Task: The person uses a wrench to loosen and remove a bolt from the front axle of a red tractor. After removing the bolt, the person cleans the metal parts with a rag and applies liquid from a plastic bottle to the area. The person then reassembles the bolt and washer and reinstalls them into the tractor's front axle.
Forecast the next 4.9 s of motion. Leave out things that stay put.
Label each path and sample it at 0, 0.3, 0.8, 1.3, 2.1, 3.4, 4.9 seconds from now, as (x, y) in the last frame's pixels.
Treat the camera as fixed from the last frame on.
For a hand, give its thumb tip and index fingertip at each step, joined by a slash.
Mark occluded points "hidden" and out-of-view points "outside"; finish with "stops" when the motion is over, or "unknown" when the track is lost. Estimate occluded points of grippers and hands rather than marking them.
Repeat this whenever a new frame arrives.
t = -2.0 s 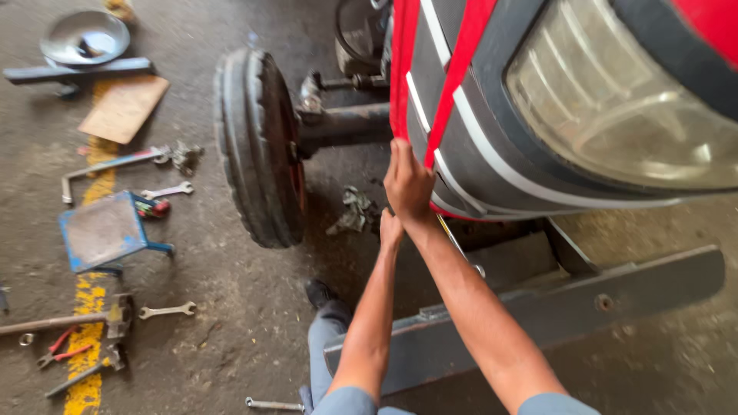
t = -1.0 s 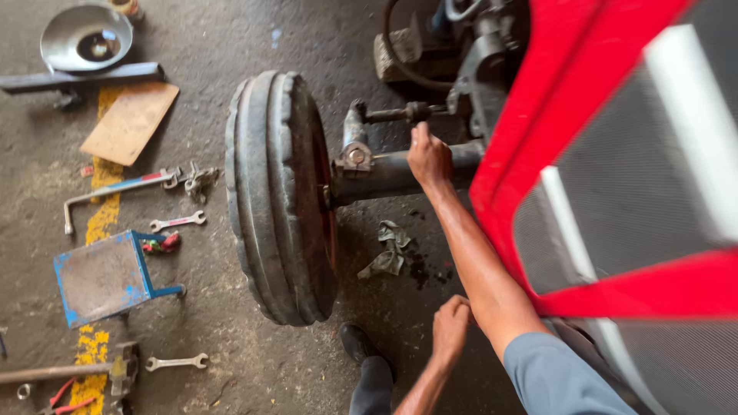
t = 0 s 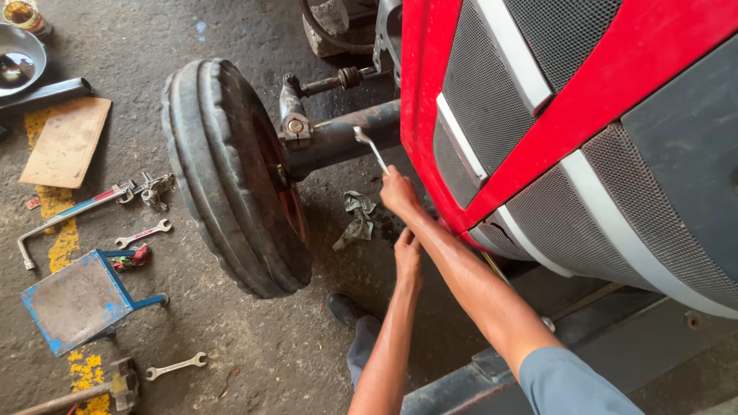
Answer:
long silver ring spanner with yellow band: (385, 171) (395, 173) (474, 306) (445, 297) (441, 251) (455, 311) (417, 197)
left hand: (422, 232)/(424, 224) (414, 233)/(415, 223) (426, 237)/(431, 227) (433, 237)/(434, 226) (447, 248)/(435, 226) (437, 245)/(446, 251) (410, 242)/(416, 240)
right hand: (385, 176)/(387, 175) (397, 190)/(393, 185) (485, 344)/(478, 305) (446, 326)/(446, 330) (413, 279)/(418, 285) (476, 344)/(474, 355) (402, 167)/(399, 178)

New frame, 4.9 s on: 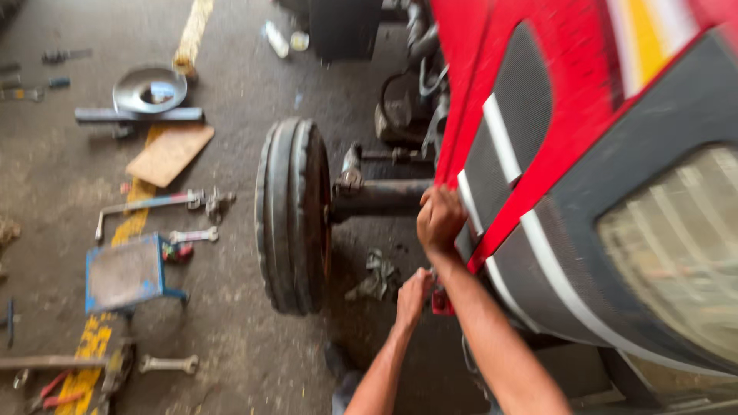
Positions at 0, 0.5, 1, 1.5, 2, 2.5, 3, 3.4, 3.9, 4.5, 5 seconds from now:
long silver ring spanner with yellow band: (438, 231) (413, 210) (420, 228) (421, 221) (450, 309) (450, 337) (447, 333) (446, 331) (459, 276) (429, 212) (415, 226)
left hand: (424, 274)/(429, 276) (427, 274)/(426, 263) (430, 280)/(434, 276) (436, 281)/(442, 282) (436, 276)/(438, 271) (439, 274)/(442, 273) (437, 280)/(448, 289) (434, 279)/(448, 285) (438, 280)/(445, 292) (436, 290)/(444, 295) (444, 289)/(450, 290)
right hand: (432, 195)/(428, 203) (397, 171)/(398, 174) (412, 208)/(421, 196) (417, 224)/(420, 224) (439, 286)/(434, 277) (444, 353)/(449, 337) (457, 340)/(446, 331) (460, 332)/(449, 324) (460, 248)/(448, 251) (416, 181)/(434, 167) (411, 208)/(415, 204)

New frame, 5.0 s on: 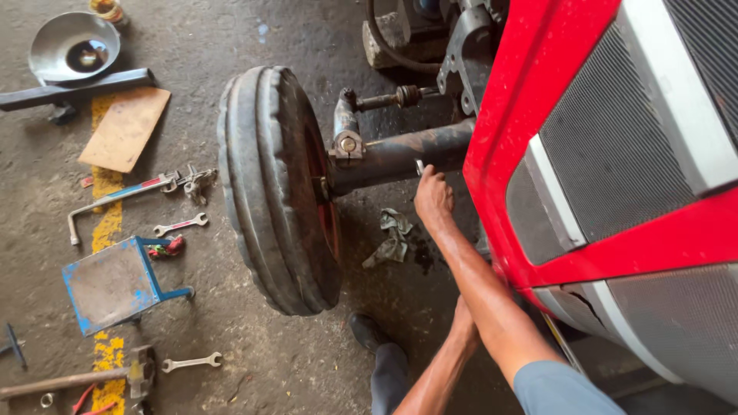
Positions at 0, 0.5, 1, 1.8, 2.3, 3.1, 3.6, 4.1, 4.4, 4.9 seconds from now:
long silver ring spanner with yellow band: (437, 205) (440, 203) (510, 331) (504, 353) (494, 348) (500, 272) (477, 212) (460, 219) (453, 188) (435, 199)
left hand: (488, 284)/(492, 280) (474, 277)/(478, 272) (473, 273)/(477, 264) (484, 271)/(482, 261) (476, 263)/(482, 267) (471, 273)/(476, 275) (485, 278)/(488, 270) (486, 276)/(485, 271) (469, 274)/(482, 282) (486, 290)/(490, 289)
right hand: (427, 181)/(431, 174) (436, 201)/(438, 201) (501, 317)/(493, 307) (493, 401)/(483, 385) (514, 386)/(507, 409) (527, 264)/(527, 267) (516, 179)/(469, 172) (453, 194)/(458, 180) (441, 151)/(438, 142) (398, 160)/(415, 129)

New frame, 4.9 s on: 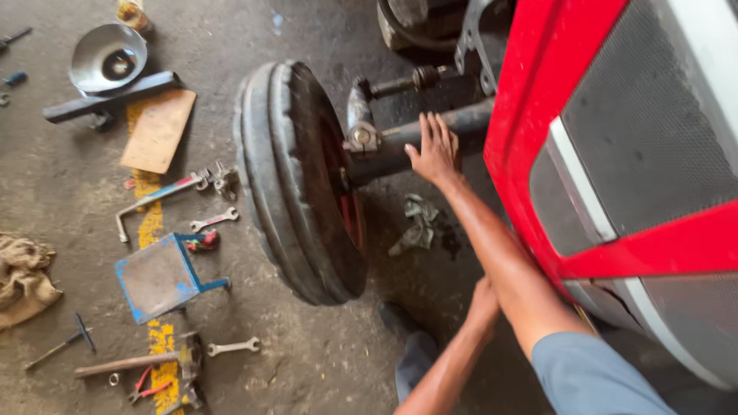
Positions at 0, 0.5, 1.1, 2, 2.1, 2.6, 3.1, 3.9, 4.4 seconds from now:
long silver ring spanner with yellow band: (447, 184) (462, 182) (476, 183) (520, 324) (521, 324) (523, 326) (520, 313) (453, 151) (449, 169)
left hand: (504, 275)/(508, 273) (493, 256)/(496, 250) (488, 253)/(489, 244) (502, 245)/(502, 231) (505, 246)/(503, 232) (495, 245)/(500, 242) (487, 242)/(501, 243) (485, 255)/(494, 254) (481, 250)/(488, 251)
right hand: (408, 146)/(424, 113) (457, 182)/(457, 182) (483, 200)/(478, 199) (521, 349)/(514, 327) (532, 348)/(505, 339) (554, 361)/(545, 361) (555, 344)/(560, 348) (465, 116)/(443, 107) (451, 149)/(422, 159)

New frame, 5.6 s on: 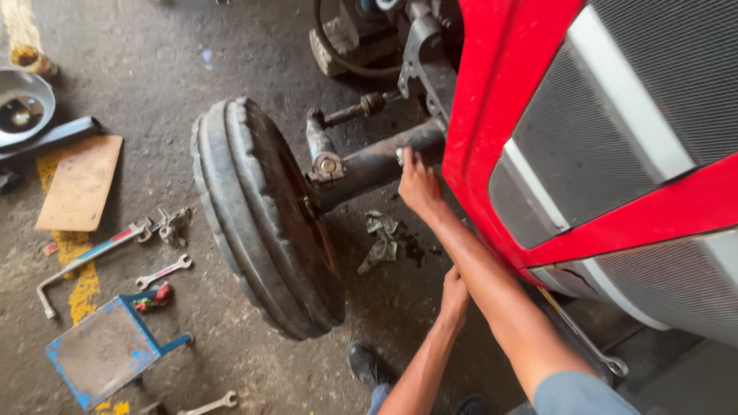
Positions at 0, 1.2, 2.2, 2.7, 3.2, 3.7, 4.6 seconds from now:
long silver ring spanner with yellow band: (423, 196) (519, 332) (434, 198) (425, 209) (412, 203) (521, 317) (520, 337)
right hand: (409, 172)/(409, 157) (545, 365)/(541, 359) (416, 159)/(419, 160) (399, 177)/(408, 168) (411, 204)/(410, 199) (519, 313)/(514, 304) (537, 358)/(528, 346)

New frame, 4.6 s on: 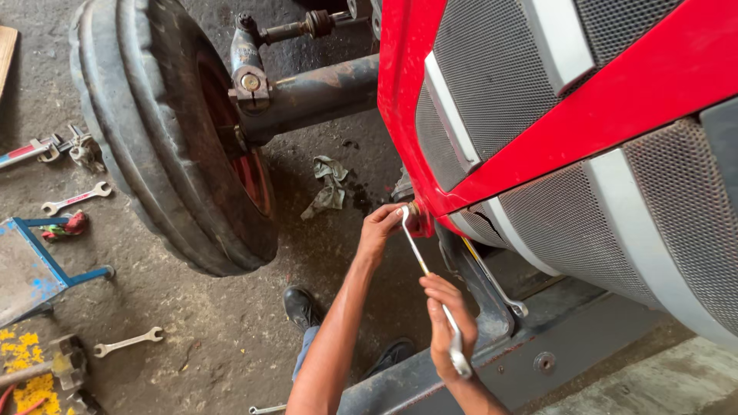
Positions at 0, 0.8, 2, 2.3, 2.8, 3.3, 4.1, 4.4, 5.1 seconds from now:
long silver ring spanner with yellow band: (431, 284) (421, 259) (343, 157) (347, 152) (343, 165) (430, 272) (426, 288) (400, 204) (361, 158)
left hand: (399, 212)/(404, 206) (394, 209)/(413, 210) (397, 226)/(401, 222) (390, 223)/(395, 218) (383, 227)/(388, 222) (391, 219)/(394, 211) (394, 216)/(405, 219) (396, 223)/(405, 226) (400, 235)/(405, 229)
right hand: (435, 303)/(428, 291) (413, 255)/(405, 256) (330, 128)/(333, 116) (350, 165)/(348, 155) (338, 167)/(340, 165) (405, 259)/(402, 264) (407, 274)/(400, 270) (383, 191)/(375, 197) (355, 151)/(361, 141)

